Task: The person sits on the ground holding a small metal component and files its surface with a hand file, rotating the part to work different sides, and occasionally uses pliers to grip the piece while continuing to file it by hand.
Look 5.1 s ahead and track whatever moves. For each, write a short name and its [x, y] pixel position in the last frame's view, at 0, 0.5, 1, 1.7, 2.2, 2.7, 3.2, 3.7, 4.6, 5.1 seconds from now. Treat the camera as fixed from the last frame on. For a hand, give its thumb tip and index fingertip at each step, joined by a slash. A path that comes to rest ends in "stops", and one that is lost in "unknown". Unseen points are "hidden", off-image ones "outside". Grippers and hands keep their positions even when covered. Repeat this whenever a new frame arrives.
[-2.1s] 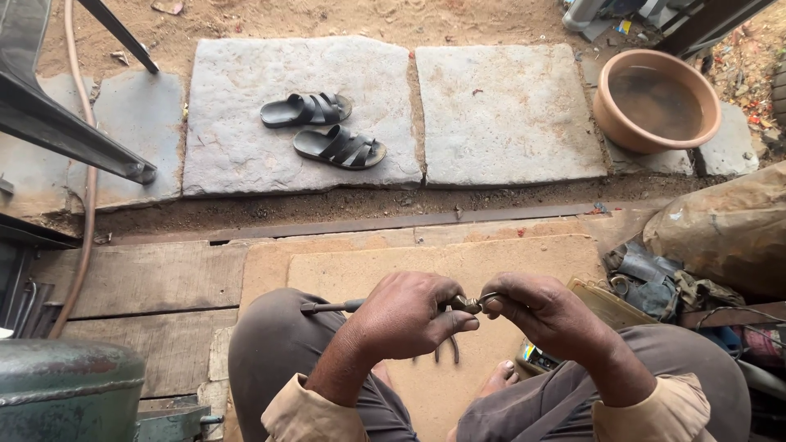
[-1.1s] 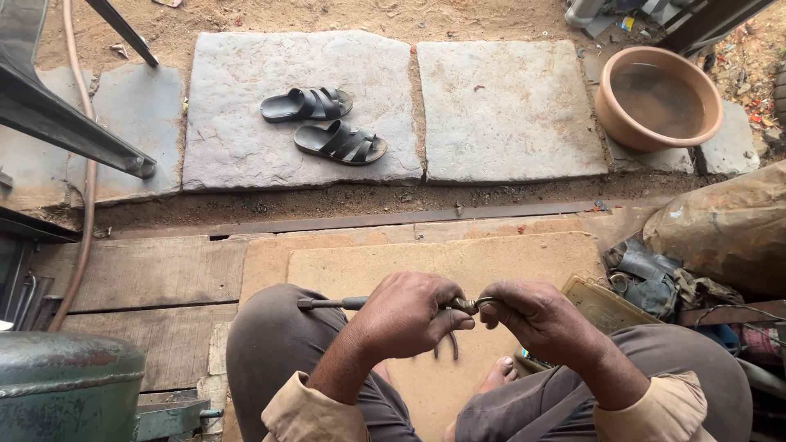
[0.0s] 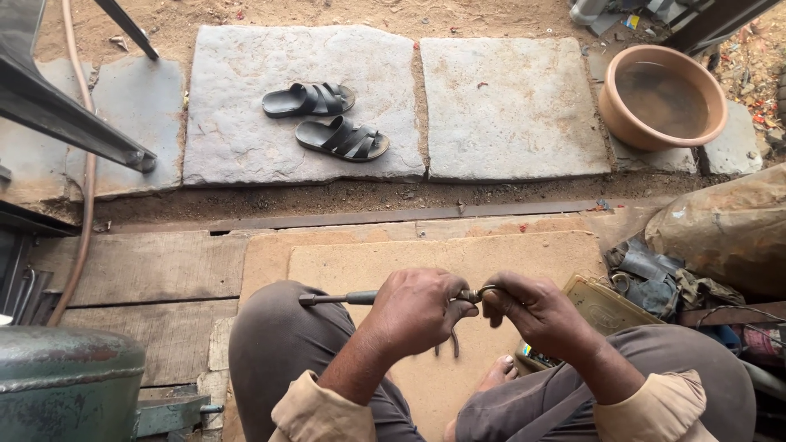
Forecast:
metal air chuck rod with grey grip and brass head: [371, 297] [370, 296] [375, 294] [392, 290] [452, 337] [404, 287] [388, 296] [385, 299] [379, 295] [376, 289]
small round metal coin: [489, 291] [486, 292] [483, 282] [509, 253] [500, 260] [497, 255] [493, 262] [489, 271] [482, 285] [479, 290]
left hand: [473, 311]/[459, 303] [473, 312]/[457, 305] [467, 298]/[451, 298] [472, 285]/[473, 261] [446, 269]/[475, 280] [466, 274]/[469, 259] [474, 284]/[474, 258] [476, 286]/[472, 258] [468, 293]/[463, 269] [465, 296]/[460, 282]
right hand: [486, 297]/[486, 304] [482, 298]/[489, 308] [481, 286]/[479, 300] [518, 256]/[500, 259] [509, 266]/[491, 262] [507, 266]/[490, 258] [501, 274]/[491, 264] [495, 283]/[492, 270] [483, 293]/[486, 285] [482, 297]/[480, 287]

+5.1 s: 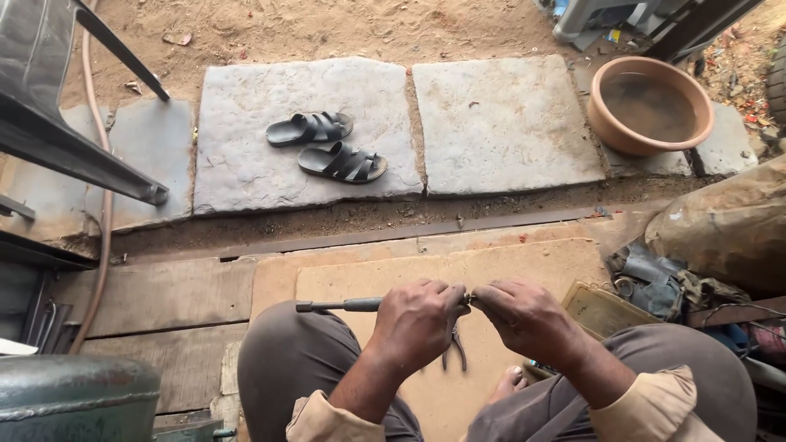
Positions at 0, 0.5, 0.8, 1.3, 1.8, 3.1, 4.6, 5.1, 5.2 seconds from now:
metal air chuck rod with grey grip and brass head: [375, 303] [368, 299] [373, 296] [381, 301] [382, 307] [384, 318] stops
small round metal coin: [474, 298] [482, 283] [482, 287] [481, 290] [482, 291] hidden hidden hidden hidden
left hand: [461, 305]/[456, 292] [459, 299]/[451, 294] [456, 293]/[455, 269] [463, 297]/[462, 273] [463, 296]/[461, 273] [475, 300]/[468, 271] [475, 305]/[468, 280] stops
right hand: [477, 306]/[475, 295] [480, 298]/[479, 288] [486, 283]/[485, 301] [483, 286]/[484, 304] [484, 286]/[487, 304] [511, 281]/[500, 273] [496, 302]/[492, 283] stops

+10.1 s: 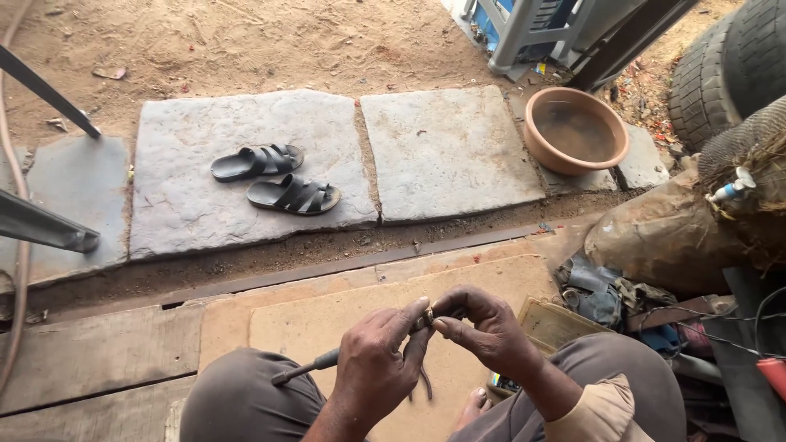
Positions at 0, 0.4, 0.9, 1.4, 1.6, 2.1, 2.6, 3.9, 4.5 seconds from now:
metal air chuck rod with grey grip and brass head: [334, 357] [334, 356] [321, 357] [320, 316] [326, 326] stops
left hand: [429, 333]/[425, 304] [429, 333]/[422, 301] [414, 312]/[421, 309] [422, 260]/[426, 243] [421, 259]/[421, 243] [422, 262]/[423, 246] [426, 266]/[427, 250] stops
right hand: [440, 327]/[434, 313] [441, 325]/[434, 312] [441, 321]/[433, 304] [443, 261]/[437, 241] [441, 257]/[435, 237] [445, 257]/[439, 240] [444, 261]/[438, 244] [445, 265]/[437, 247] [443, 267]/[437, 250]

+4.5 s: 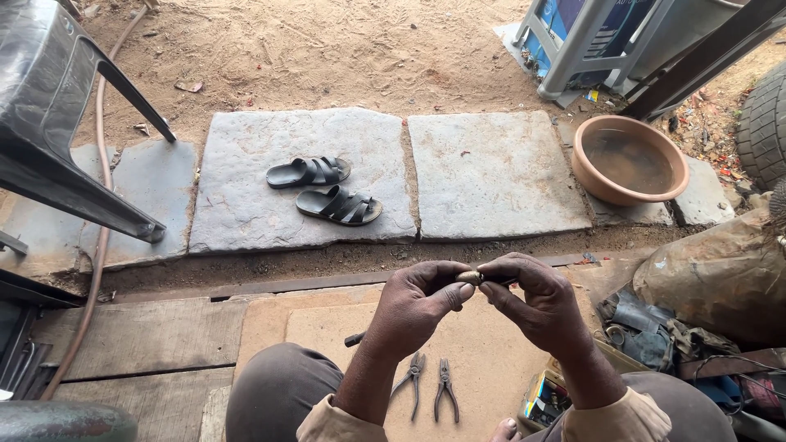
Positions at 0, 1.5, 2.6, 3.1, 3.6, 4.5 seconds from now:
metal air chuck rod with grey grip and brass head: [364, 335] [367, 338] [432, 344] [433, 329] [450, 306] [430, 304]
left hand: [468, 288]/[471, 273] [466, 280]/[468, 263] [453, 268]/[472, 268] [457, 274]/[477, 269] [466, 280]/[474, 272] [380, 238]/[395, 223]
right hand: [486, 289]/[481, 272] [496, 281]/[486, 261] [491, 278]/[479, 261] [486, 280]/[470, 268] [482, 284]/[471, 269] [437, 311]/[425, 325]

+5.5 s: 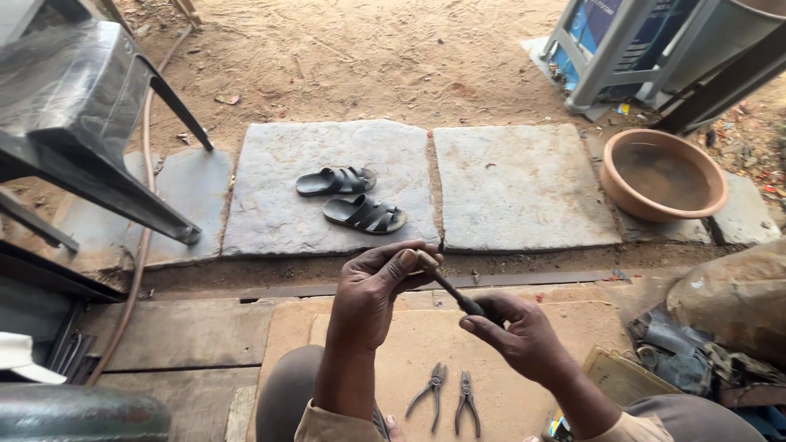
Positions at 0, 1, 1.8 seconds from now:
left hand: [406, 251]/[421, 244] [417, 272]/[432, 259] [417, 268]/[426, 256]
right hand: [465, 324]/[466, 315] [486, 327]/[478, 312] [484, 323]/[480, 303]

